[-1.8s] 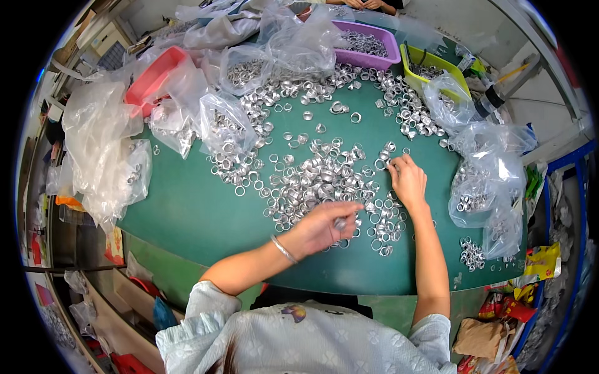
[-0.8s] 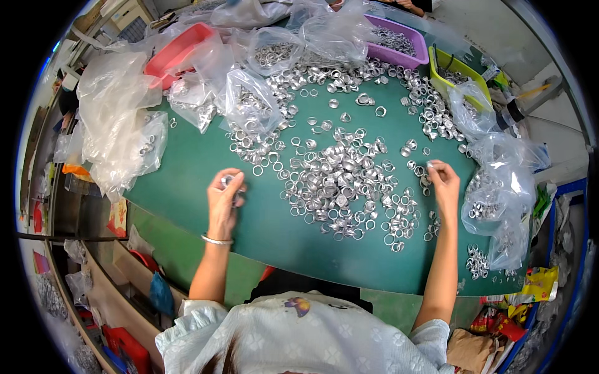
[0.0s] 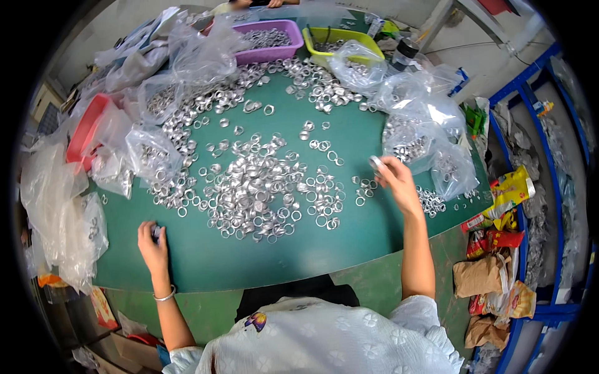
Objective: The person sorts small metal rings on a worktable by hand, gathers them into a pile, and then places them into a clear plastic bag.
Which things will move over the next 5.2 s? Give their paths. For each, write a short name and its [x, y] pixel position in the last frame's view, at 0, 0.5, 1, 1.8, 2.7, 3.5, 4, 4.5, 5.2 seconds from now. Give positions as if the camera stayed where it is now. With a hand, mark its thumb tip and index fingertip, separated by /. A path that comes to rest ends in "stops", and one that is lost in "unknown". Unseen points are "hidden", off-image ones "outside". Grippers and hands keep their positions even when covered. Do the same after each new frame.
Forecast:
second handful of wide silver rings: hidden hidden hidden [215, 184] [227, 217] [210, 196] [236, 217] hidden hidden
left hand: [161, 229]/[153, 224] [168, 217]/[156, 206] [242, 172]/[246, 168] [220, 190]/[226, 167] [221, 197]/[244, 194] [220, 194]/[214, 187] [237, 192]/[245, 194] [277, 202]/[286, 209] [281, 210]/[284, 205]
right hand: [381, 165]/[378, 166] [451, 169]/[460, 160] [270, 188]/[266, 168] [248, 155]/[254, 153] [301, 142]/[300, 144] [305, 145]/[300, 132] [297, 165]/[291, 150] [282, 207]/[282, 180] [265, 215]/[265, 203]

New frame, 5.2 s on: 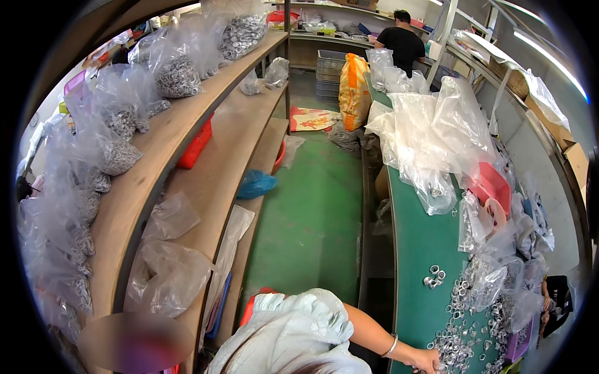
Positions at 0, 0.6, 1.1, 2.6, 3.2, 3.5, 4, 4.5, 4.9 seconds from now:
second handful of wide silver rings: hidden [409, 356] [433, 286] hidden hidden hidden hidden hidden hidden
left hand: outside [429, 354]/[430, 359] [436, 288]/[442, 284] [445, 242]/[444, 227] [440, 190]/[442, 181] [447, 195]/[449, 188] [451, 207]/[459, 204] [464, 201]/[471, 199] [459, 232]/[466, 230]
right hand: outside/[443, 371] outside [442, 369]/[451, 366] outside outside outside outside outside outside

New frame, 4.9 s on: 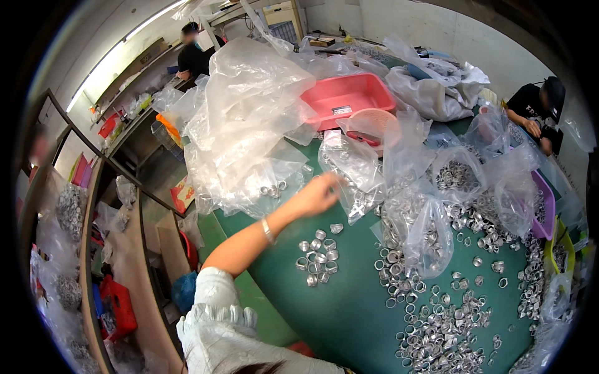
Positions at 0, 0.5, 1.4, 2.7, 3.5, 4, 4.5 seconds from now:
left hand: [336, 197]/[345, 183] [337, 198]/[342, 189] [287, 133]/[289, 126] [301, 132]/[299, 124] [299, 133]/[296, 132] [307, 138]/[305, 135] [315, 153]/[307, 149]

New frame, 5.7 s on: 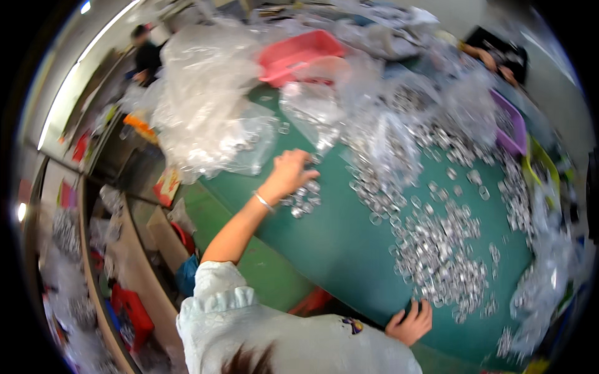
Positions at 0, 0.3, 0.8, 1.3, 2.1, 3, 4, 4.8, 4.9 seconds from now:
third handful of wide silver rings: hidden hidden hidden hidden [426, 294] [430, 234] [411, 284] [342, 243] [318, 220]
left hand: [314, 176]/[309, 162] [320, 172]/[311, 164] [355, 202]/[354, 190] [410, 295]/[429, 279] [429, 276]/[436, 281] [432, 243]/[434, 229] [422, 254]/[434, 272] [356, 240]/[357, 235] [328, 215]/[327, 209]
right hand: [404, 312]/[416, 301] [410, 316]/[420, 308] [421, 290]/[433, 275] [470, 268]/[479, 258] [438, 296]/[440, 291] [459, 235]/[463, 227] [428, 286]/[433, 278] [445, 282]/[450, 271] [446, 281]/[450, 272]

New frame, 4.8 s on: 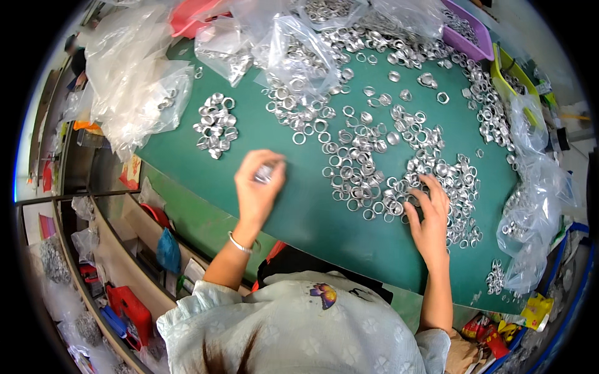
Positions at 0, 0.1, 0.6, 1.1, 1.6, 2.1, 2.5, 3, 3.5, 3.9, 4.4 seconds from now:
clear plastic bag of metal rings: [301, 58] [301, 58] [301, 58] [301, 58] [301, 58] [273, 46] [260, 33] [264, 27] [264, 33] stops
third handful of wide silver rings: [264, 173] [234, 154] [218, 135] hidden hidden hidden hidden hidden hidden hidden hidden
heap of silver rings: hidden hidden hidden hidden hidden [322, 53] [314, 53] [323, 67] [342, 62] [361, 96] [358, 133]
left hand: [280, 167]/[279, 161] [246, 145]/[242, 140] [232, 127]/[216, 119] [369, 105]/[373, 87] [363, 89]/[369, 58] [256, 37]/[265, 22] outside [279, 34]/[299, 3] [334, 71]/[323, 50] [357, 118]/[351, 89] [301, 122]/[294, 100]
right hand: [406, 206]/[411, 193] [407, 205]/[411, 194] [416, 200]/[420, 186] [383, 110]/[389, 103] [431, 79]/[428, 72] [401, 134]/[397, 123] [327, 57]/[324, 37] [324, 82]/[323, 63] [336, 67]/[338, 50] [361, 116]/[364, 96] [391, 169]/[389, 161]

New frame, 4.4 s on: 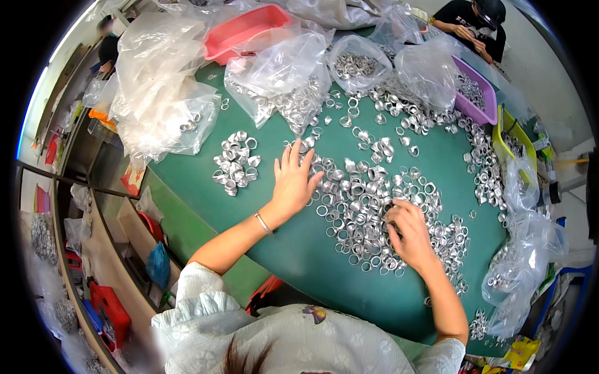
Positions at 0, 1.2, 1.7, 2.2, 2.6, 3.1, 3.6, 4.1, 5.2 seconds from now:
left hand: [317, 173]/[314, 153] [380, 166]/[383, 157] [379, 213]/[382, 203] [421, 298]/[446, 284] [393, 346]/[424, 337] unknown
right hand: [392, 226]/[391, 220] [402, 176]/[404, 168] [404, 203]/[412, 196] [445, 279]/[439, 273] [507, 316]/[504, 317] [506, 299]/[515, 299] [440, 287]/[441, 281] [428, 184]/[432, 170] [476, 171]/[486, 168]

